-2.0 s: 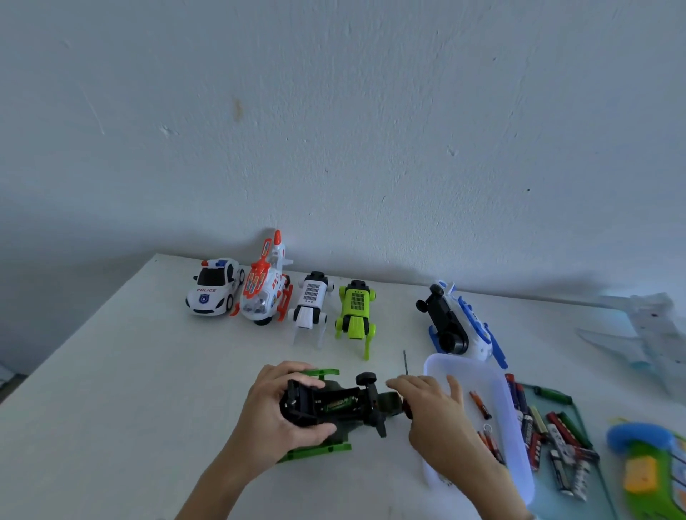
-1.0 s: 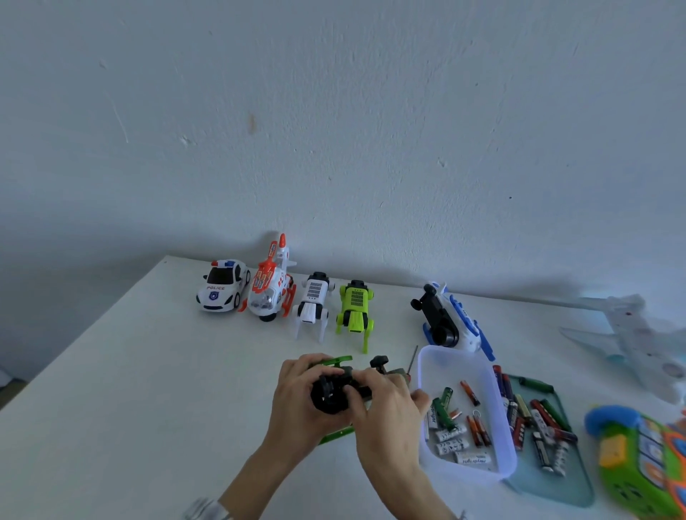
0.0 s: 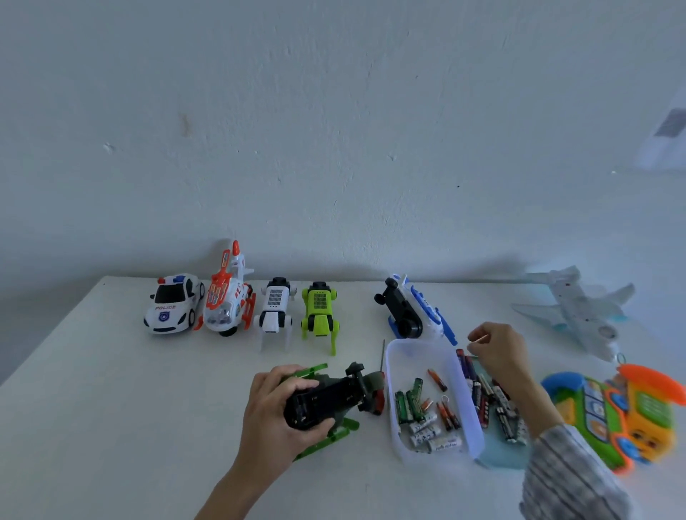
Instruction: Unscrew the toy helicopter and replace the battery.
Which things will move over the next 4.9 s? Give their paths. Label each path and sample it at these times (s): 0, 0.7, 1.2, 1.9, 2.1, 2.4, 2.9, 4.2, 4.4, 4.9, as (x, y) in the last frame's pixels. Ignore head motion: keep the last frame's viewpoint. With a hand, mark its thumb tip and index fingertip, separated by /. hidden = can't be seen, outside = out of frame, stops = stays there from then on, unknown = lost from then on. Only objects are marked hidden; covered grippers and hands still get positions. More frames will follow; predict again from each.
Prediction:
green toy helicopter: (324, 404) (325, 399) (326, 400) (316, 399) (316, 399) (320, 400) (326, 395) (312, 397) stops
dark blue and red AA battery: hidden (467, 335) (357, 368) (330, 390) (327, 393) (334, 389) (330, 390) hidden hidden hidden
dark blue and red AA battery: hidden hidden (473, 365) (473, 365) (473, 365) (473, 365) (471, 364) (328, 382) (324, 384) (321, 382)
left hand: (333, 425)/(318, 383) (332, 419)/(319, 379) (335, 420)/(322, 382) (334, 413)/(319, 380) (333, 413)/(320, 377) (335, 417)/(321, 379) (333, 417)/(319, 375) (331, 412)/(318, 373) stops
right hand: (472, 349)/(469, 344) (461, 325)/(470, 318) (351, 365)/(367, 368) (339, 380)/(349, 397) (338, 387)/(348, 402) (346, 377)/(351, 401) (471, 361)/(476, 363) (345, 395)/(346, 396) (350, 403)/(344, 399) (348, 393)/(344, 392)

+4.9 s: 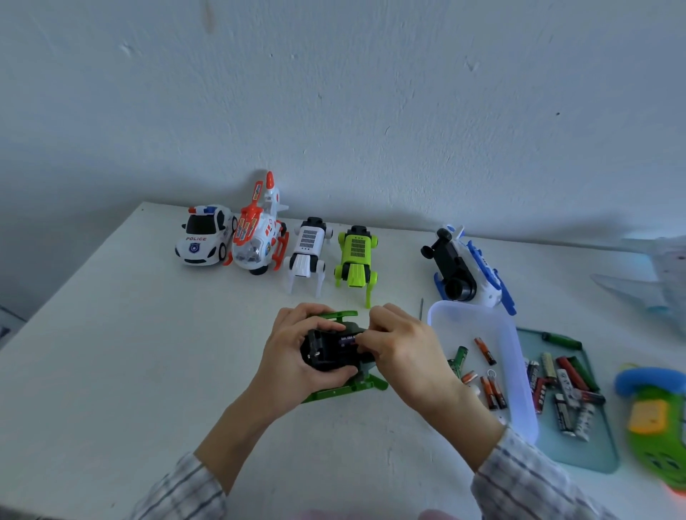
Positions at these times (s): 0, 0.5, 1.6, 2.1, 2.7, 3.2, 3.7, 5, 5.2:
green toy helicopter: (336, 353) (357, 354) (350, 355) (336, 349) (333, 349) (343, 346) (318, 353) (343, 347) (342, 346)
dark blue and red AA battery: (349, 340) (361, 342) (359, 343) hidden hidden (351, 333) (324, 341) hidden hidden
dark blue and red AA battery: hidden hidden (395, 318) (352, 339) (348, 341) (351, 344) (325, 353) hidden hidden
left hand: (358, 374)/(349, 330) (357, 378)/(352, 322) (358, 378)/(349, 335) (358, 369)/(348, 327) (356, 371)/(348, 324) (348, 369)/(341, 317) (323, 356)/(316, 301) (346, 335)/(348, 316) (347, 336)/(348, 315)
right hand: (379, 355)/(375, 355) (489, 307)/(484, 307) (407, 300)/(414, 308) (351, 333)/(358, 336) (364, 352)/(342, 355) (352, 373)/(359, 278) (324, 369)/(332, 314) (390, 374)/(389, 332) (415, 362)/(409, 344)

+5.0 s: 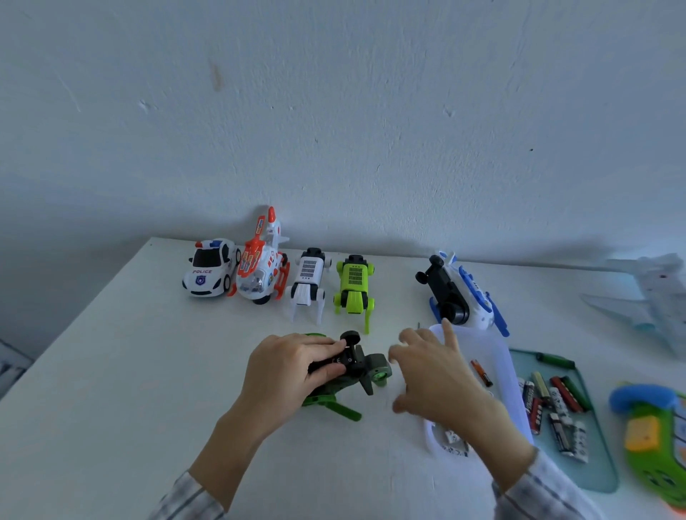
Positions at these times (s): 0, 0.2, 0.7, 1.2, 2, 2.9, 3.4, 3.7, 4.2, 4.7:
red-handled screwdriver: (419, 327) (418, 331) (402, 346) (396, 296) (362, 302) (362, 305) (348, 315) (338, 311) (370, 303) (349, 308)
right hand: (390, 397)/(388, 356) (414, 385)/(407, 368) (391, 342)/(403, 348) (423, 256)/(412, 270) (362, 262)/(365, 271) (360, 265)/(363, 277) (330, 303)/(326, 284) (326, 319)/(322, 286) (342, 315)/(354, 281) (336, 319)/(339, 279)

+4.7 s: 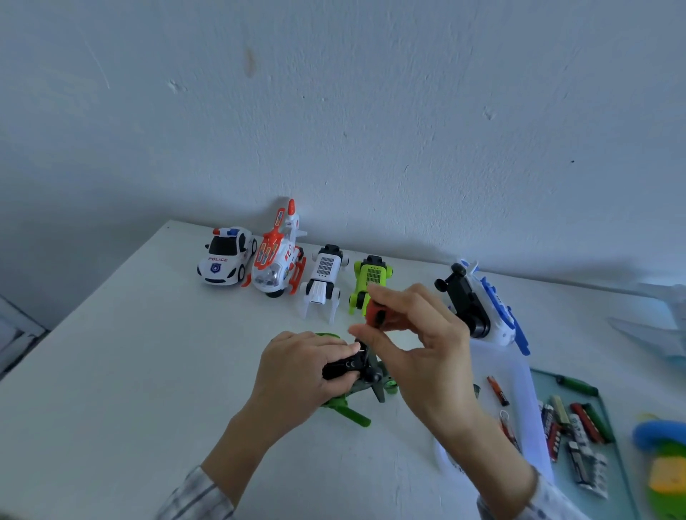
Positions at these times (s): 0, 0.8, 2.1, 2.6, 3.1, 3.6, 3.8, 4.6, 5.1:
green toy helicopter: (352, 377) (353, 377) (355, 377) (356, 373) (352, 375) (349, 375) (347, 372) (342, 368) (434, 337)
red-handled screwdriver: (374, 315) (399, 309) (381, 307) (373, 296) (373, 294) (365, 304) (386, 303) (460, 485) (535, 467)
left hand: (357, 369)/(358, 353) (360, 368)/(362, 346) (360, 369)/(361, 347) (358, 360)/(361, 342) (358, 360)/(360, 343) (358, 358)/(358, 340) (360, 355)/(362, 330) (308, 327)/(307, 330) (498, 400)/(437, 302)
right hand: (358, 325)/(366, 284) (378, 316)/(399, 286) (372, 316)/(373, 290) (364, 301)/(354, 268) (364, 304)/(367, 280) (354, 310)/(363, 284) (364, 303)/(391, 278) (414, 414)/(427, 417) (485, 345)/(449, 347)

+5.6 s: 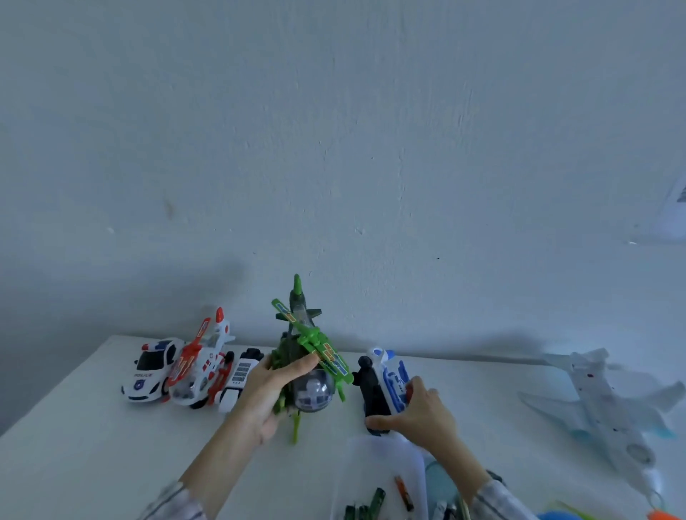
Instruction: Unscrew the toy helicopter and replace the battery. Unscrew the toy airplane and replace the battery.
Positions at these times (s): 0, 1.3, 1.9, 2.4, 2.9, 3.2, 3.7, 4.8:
green toy helicopter: (304, 359) (342, 381) (342, 383) (325, 380) stops
blue and white toy helicopter: (383, 386) (407, 385) (409, 384) (387, 382) (199, 439) (180, 437) (197, 501) (220, 484)
red-handled screwdriver: (409, 392) hidden hidden (425, 454) (227, 499) (199, 491) (303, 434) (210, 420)
left hand: (325, 373)/(312, 353) (324, 375)/(331, 357) (353, 413)/(324, 371) (257, 483)/(270, 421) (189, 429)/(184, 417) (179, 420)/(169, 410) (207, 491)/(215, 456) (215, 493)/(218, 471)
right hand: (365, 419)/(405, 397) (399, 415)/(430, 394) (399, 415)/(433, 397) (378, 404)/(401, 398) outside/(214, 465) outside/(183, 459) (272, 428)/(286, 412) (194, 406)/(215, 403)

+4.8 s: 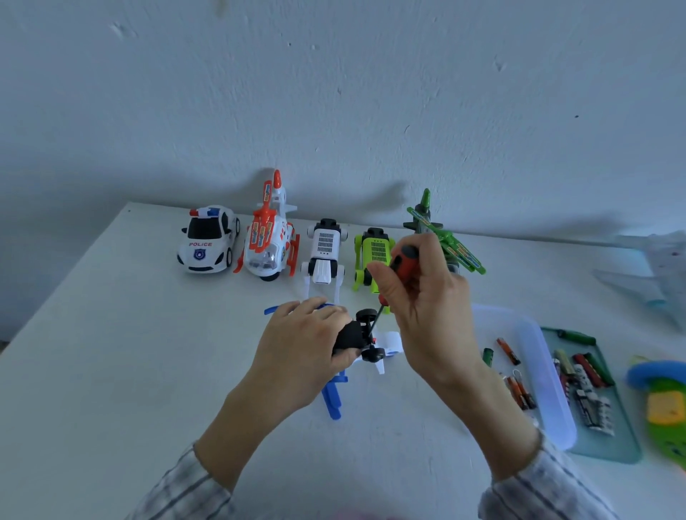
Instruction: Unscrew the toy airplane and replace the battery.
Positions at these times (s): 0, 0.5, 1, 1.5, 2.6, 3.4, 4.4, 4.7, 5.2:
red-handled screwdriver: (394, 279) (403, 282) (390, 282) (394, 276) (394, 270) (375, 265) (386, 270) (395, 271) (398, 268)
left hand: (356, 356)/(346, 336) (353, 364)/(344, 335) (360, 360)/(347, 335) (363, 355)/(347, 332) (370, 338)/(354, 317) (368, 334)/(350, 320) (364, 337)/(348, 322) (363, 336)/(350, 319) (365, 330)/(353, 311)
right hand: (370, 263)/(393, 260) (382, 261)/(401, 265) (389, 267)/(394, 246) (398, 245)/(412, 236) (403, 239)/(409, 229) (377, 234)/(374, 222) (388, 248)/(399, 238) (397, 245)/(416, 240) (407, 240)/(412, 228)

